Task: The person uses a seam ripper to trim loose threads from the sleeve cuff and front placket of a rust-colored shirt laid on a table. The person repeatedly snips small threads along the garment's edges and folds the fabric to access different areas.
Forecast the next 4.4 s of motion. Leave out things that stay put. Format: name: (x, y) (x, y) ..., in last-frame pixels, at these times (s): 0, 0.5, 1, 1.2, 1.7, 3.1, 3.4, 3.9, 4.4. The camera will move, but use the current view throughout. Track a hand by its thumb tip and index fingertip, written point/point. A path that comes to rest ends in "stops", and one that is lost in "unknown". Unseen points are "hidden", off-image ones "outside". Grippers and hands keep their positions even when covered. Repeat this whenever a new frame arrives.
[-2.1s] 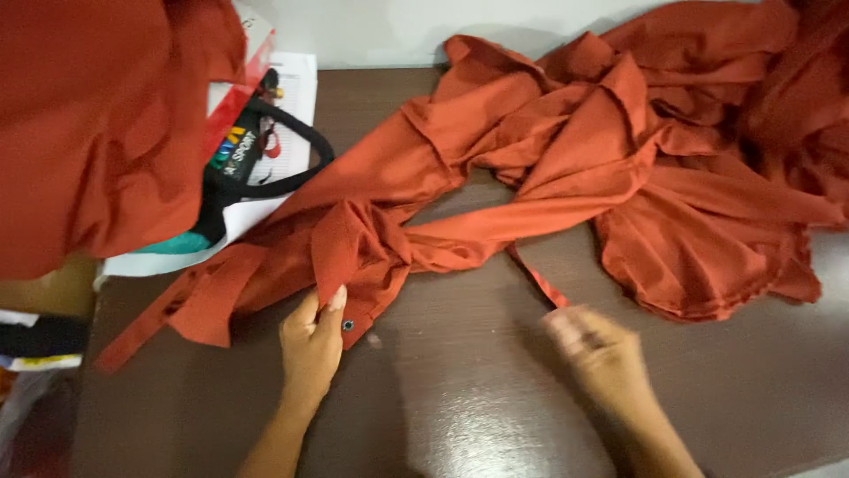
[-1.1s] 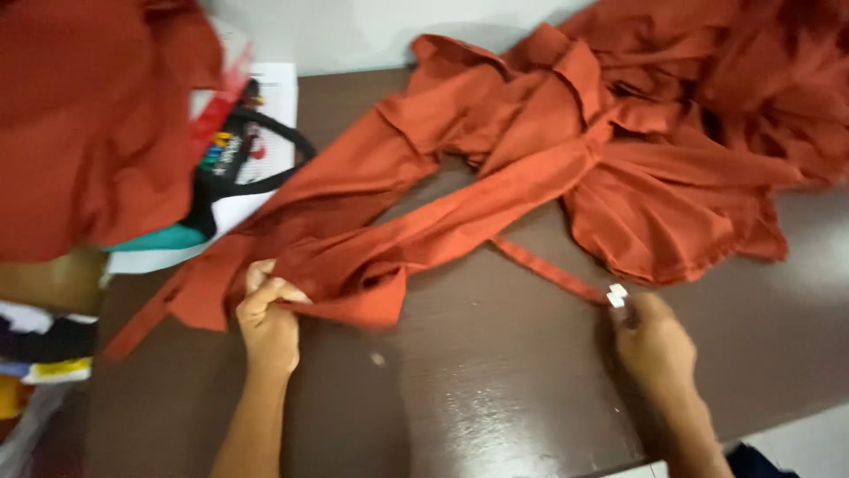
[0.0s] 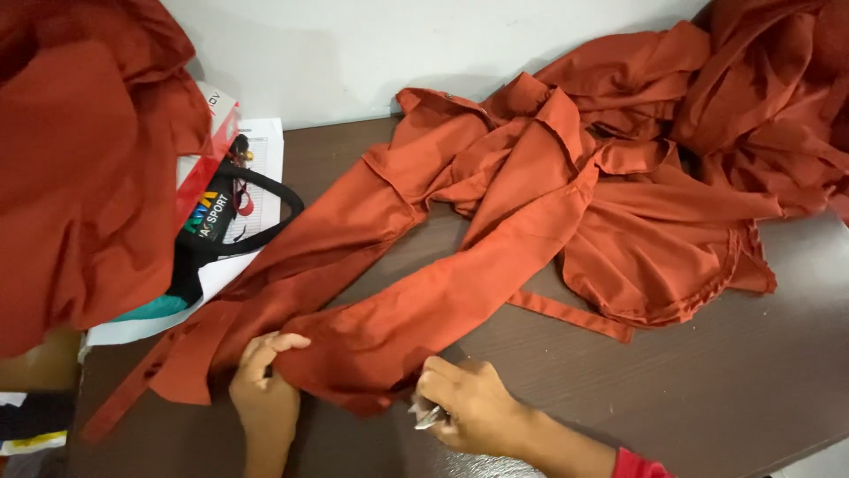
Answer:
rust-colored long-sleeved shirt: (531, 199) (535, 199) (511, 213) (493, 218) (488, 217) (484, 216) (499, 207) stops
small metal thread snips: (428, 416) (549, 249) (504, 358) (412, 381) (401, 411) (441, 391) (439, 374) (438, 432) (434, 375)
left hand: (287, 361)/(305, 344) (279, 367)/(306, 342) (277, 362)/(301, 342) (276, 348)/(298, 342) (271, 348)/(272, 331) (328, 376)/(319, 364) (363, 392)/(368, 378) (369, 387)/(365, 365) (378, 393)/(370, 369)
right hand: (434, 406)/(424, 407) (538, 246)/(537, 251) (467, 366)/(463, 368) (391, 397)/(376, 380) (416, 412)/(397, 394) (408, 384)/(400, 373) (399, 385)/(396, 373) (412, 463)/(421, 468) (400, 385)/(403, 389)

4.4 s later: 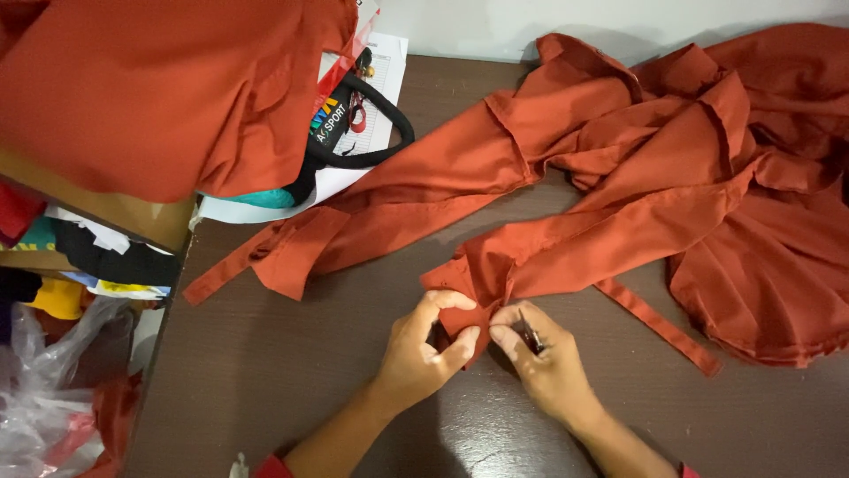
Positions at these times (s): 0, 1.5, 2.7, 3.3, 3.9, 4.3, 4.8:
rust-colored long-sleeved shirt: (666, 173) (668, 173) (668, 176) (685, 166) (661, 183) (662, 194) (621, 183)
small metal thread snips: (529, 333) (501, 448) (538, 344) (526, 341) (586, 290) (522, 345) (580, 299)
left hand: (471, 333)/(467, 307) (452, 322)/(458, 297) (469, 340)/(448, 263) (469, 337)/(463, 274) (349, 274)/(321, 236) (466, 348)/(452, 275) (233, 254)/(202, 235)
right hand: (492, 333)/(492, 337) (487, 460)/(494, 463) (504, 333)/(497, 305) (496, 331)/(490, 318) (569, 274)/(564, 256) (483, 348)/(483, 343) (811, 270)/(797, 278)

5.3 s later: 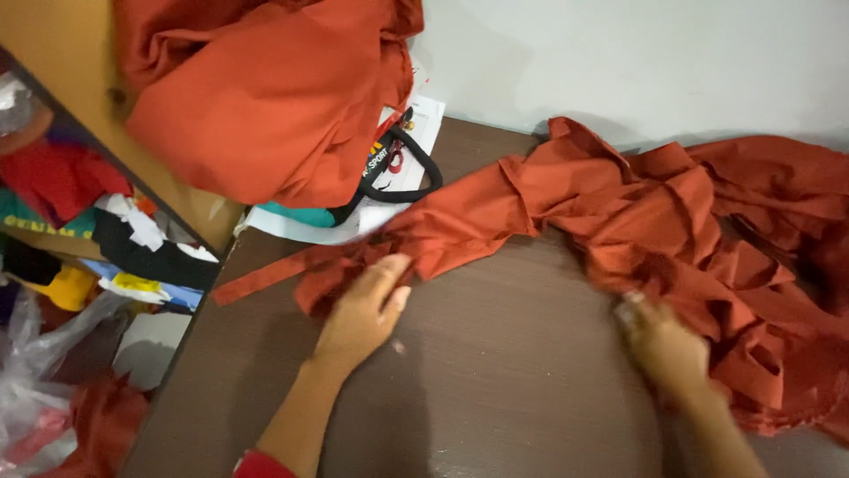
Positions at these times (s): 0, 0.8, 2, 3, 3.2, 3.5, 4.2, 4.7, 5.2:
rust-colored long-sleeved shirt: (643, 232) (621, 222) (659, 226) (668, 241) (674, 241) (668, 239) (656, 230) (657, 227) (660, 236)
small metal thread snips: (626, 313) (489, 257) hidden (588, 322) (566, 347) (575, 327) (548, 244) (533, 232) (619, 372)
left hand: (405, 292)/(406, 261) (239, 251)/(265, 259) (464, 328)/(467, 302) (439, 275)/(437, 251) (443, 295)/(459, 282) (412, 257)/(421, 253) (481, 274)/(474, 257) (469, 258)/(474, 258) (490, 385)/(505, 371)
right hand: (622, 313)/(627, 295) (496, 263)/(484, 250) (456, 365)/(461, 328) (548, 322)/(559, 305) (536, 318)/(541, 305) (561, 314)/(550, 303) (525, 240)/(519, 231) (504, 233)/(498, 237) (596, 380)/(579, 406)

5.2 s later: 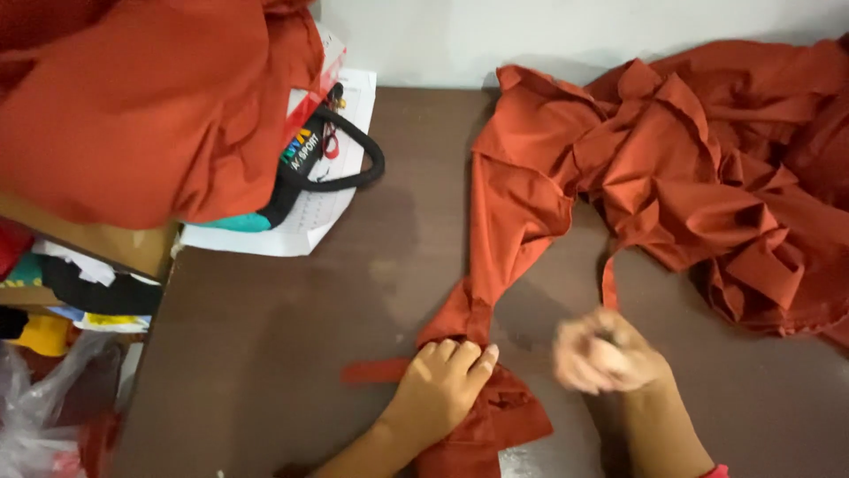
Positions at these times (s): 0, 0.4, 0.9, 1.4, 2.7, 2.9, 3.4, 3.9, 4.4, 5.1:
rust-colored long-sleeved shirt: (634, 179) (632, 181) (637, 173) (636, 165) (615, 172) (606, 169) stops
small metal thread snips: (604, 337) (511, 303) (513, 202) (524, 279) (497, 331) (498, 340) (497, 348) (495, 357) (481, 374) (480, 346)
left hand: (479, 367)/(492, 349) (485, 371)/(496, 357) (471, 339)/(465, 302) (408, 270)/(412, 249) (442, 323)/(446, 325) (441, 325)/(444, 314) (446, 335)/(449, 321) stops
right hand: (580, 350)/(568, 378) (490, 310)/(513, 325) (485, 210)/(500, 225) (495, 275)/(489, 263) (466, 329)/(463, 331) (469, 335)/(467, 347) (470, 336)/(471, 346) (489, 345)/(469, 334) (457, 389)/(457, 363) (468, 357)/(475, 337)

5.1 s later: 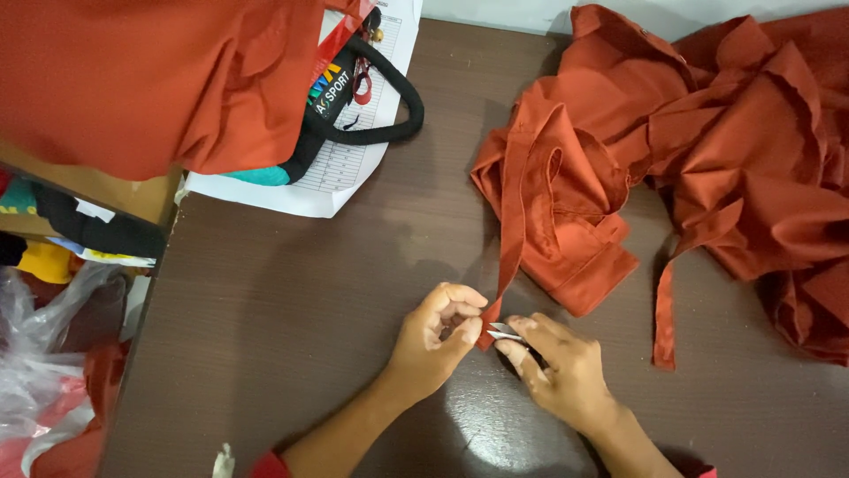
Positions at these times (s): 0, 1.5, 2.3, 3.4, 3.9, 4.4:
small metal thread snips: (515, 337) (533, 400) (552, 326) (545, 351) (538, 383) (523, 374)
left hand: (477, 323)/(483, 308) (459, 314)/(485, 292) (482, 320)/(492, 309) (478, 320)/(493, 311) (474, 315)/(487, 302) (471, 317)/(485, 298)
right hand: (500, 348)/(509, 327) (500, 398)/(518, 409) (512, 322)/(505, 319) (518, 333)/(514, 345) (489, 379)/(498, 385) (517, 372)/(498, 375)

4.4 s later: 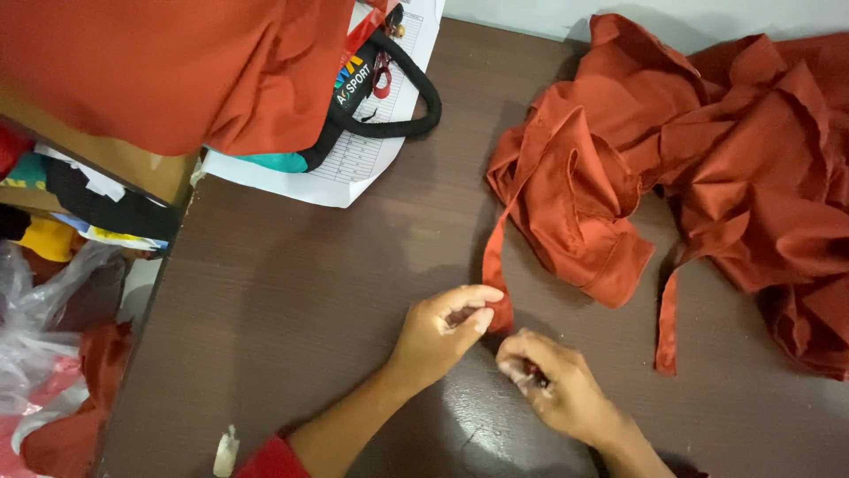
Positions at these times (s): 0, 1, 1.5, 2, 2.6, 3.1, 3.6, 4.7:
rust-colored long-sleeved shirt: (719, 162) (718, 161) (720, 160) (724, 161) (727, 161) (753, 159) (764, 172) (738, 168)
small metal thread snips: (533, 374) (528, 332) (533, 330) (498, 344) (542, 356) (677, 315) (568, 351) (576, 342)
left hand: (485, 315)/(499, 297) (487, 320)/(503, 297) (489, 321)/(506, 298) (464, 293)/(484, 277) (463, 275)/(472, 276) (398, 253)/(378, 219) (505, 348)/(513, 304) (482, 339)/(503, 291)
right hand: (526, 372)/(509, 374) (517, 341)/(524, 323) (525, 336)/(525, 322) (521, 358)/(492, 301) (515, 344)/(503, 316) (660, 286)/(650, 274) (543, 349)/(508, 340) (539, 340)/(511, 316)

